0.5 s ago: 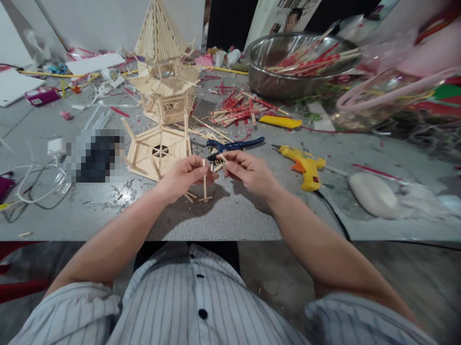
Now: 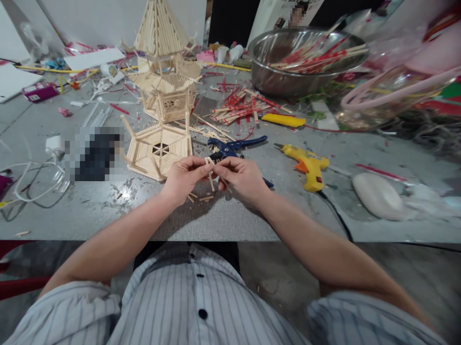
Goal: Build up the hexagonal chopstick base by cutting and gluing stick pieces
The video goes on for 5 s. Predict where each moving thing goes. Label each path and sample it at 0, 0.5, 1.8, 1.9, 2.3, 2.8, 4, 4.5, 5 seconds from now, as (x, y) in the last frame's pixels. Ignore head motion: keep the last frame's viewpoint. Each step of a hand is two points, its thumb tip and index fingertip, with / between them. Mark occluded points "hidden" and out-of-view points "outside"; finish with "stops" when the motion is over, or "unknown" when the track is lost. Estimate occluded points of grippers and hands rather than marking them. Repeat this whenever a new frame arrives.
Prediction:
hexagonal chopstick base: (160, 149) (160, 149) (152, 155) (154, 155) (156, 154) (152, 153) (160, 152) stops
long wooden chopstick: (220, 179) (222, 184) (183, 165) (180, 163) (170, 167) hidden (164, 156) stops
short cut chopstick piece: (210, 177) (212, 181) (134, 181) (137, 180) (137, 169) (128, 158) (122, 168) stops
left hand: (213, 166)/(208, 168) (216, 170)/(212, 170) (128, 173)/(133, 174) (130, 172)/(134, 172) (139, 170)/(141, 167) (133, 155)/(135, 162) (134, 168)/(135, 166) stops
right hand: (211, 170)/(215, 174) (213, 173)/(215, 178) (173, 172)/(178, 176) (172, 169)/(176, 171) (161, 175)/(163, 174) (159, 152)/(164, 164) (156, 166)/(166, 172) stops

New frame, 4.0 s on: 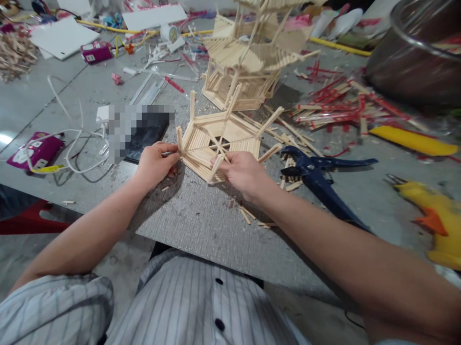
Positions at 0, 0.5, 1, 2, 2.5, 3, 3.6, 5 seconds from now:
hexagonal chopstick base: (219, 144) (220, 145) (220, 145) (223, 145) (225, 144) (226, 146) (226, 154) (223, 152)
long wooden chopstick: (222, 150) (222, 152) (222, 151) hidden hidden (220, 157) (215, 174) (280, 205)
left hand: (181, 156)/(183, 153) (182, 156)/(184, 154) (183, 156)/(185, 155) (188, 146)/(182, 150) (187, 141)/(182, 143) (187, 140)/(183, 142) (188, 143)/(183, 146) (195, 149)/(184, 154)
right hand: (210, 161)/(221, 171) (207, 162)/(220, 171) (208, 163)/(218, 171) (206, 166)/(221, 167) (204, 165)/(214, 164) (209, 174)/(213, 172) (205, 195)/(194, 189) (443, 218)/outside

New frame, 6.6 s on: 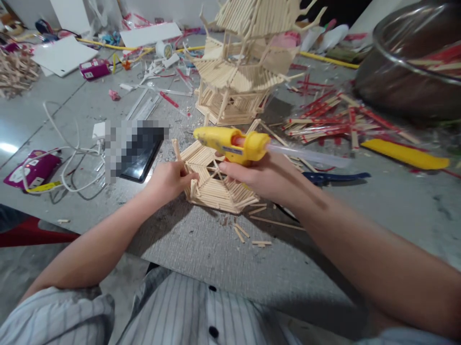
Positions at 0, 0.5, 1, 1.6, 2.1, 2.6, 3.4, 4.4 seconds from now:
hexagonal chopstick base: (215, 172) (213, 176) (210, 179) stops
yellow hot glue gun: (236, 146) (227, 150) (221, 155) stops
left hand: (194, 177)/(184, 183) (186, 173)/(183, 180) (184, 170)/(180, 176) (184, 170)/(182, 176) (185, 170)/(183, 176) (185, 170)/(182, 176) (184, 168)/(182, 175) (182, 166)/(179, 173)
right hand: (219, 167)/(220, 166) (212, 168)/(215, 170) (203, 169)/(210, 170) (201, 168)/(211, 172) (200, 166)/(215, 172) (202, 166)/(212, 170) (201, 170)/(212, 172) (203, 167)/(208, 168)

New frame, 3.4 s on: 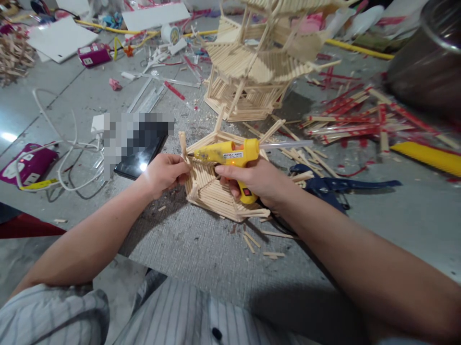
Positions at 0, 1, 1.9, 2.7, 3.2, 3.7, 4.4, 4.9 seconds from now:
hexagonal chopstick base: (216, 181) (217, 179) (217, 177) (216, 175) (221, 170) (222, 166) stops
yellow hot glue gun: (233, 156) (233, 154) (230, 154) (236, 151) (247, 163) (251, 179) stops
right hand: (210, 171)/(222, 174) (212, 168)/(217, 169) (208, 165)/(215, 170) (212, 158)/(218, 166) (222, 176)/(231, 186) (231, 193)/(237, 203) stops

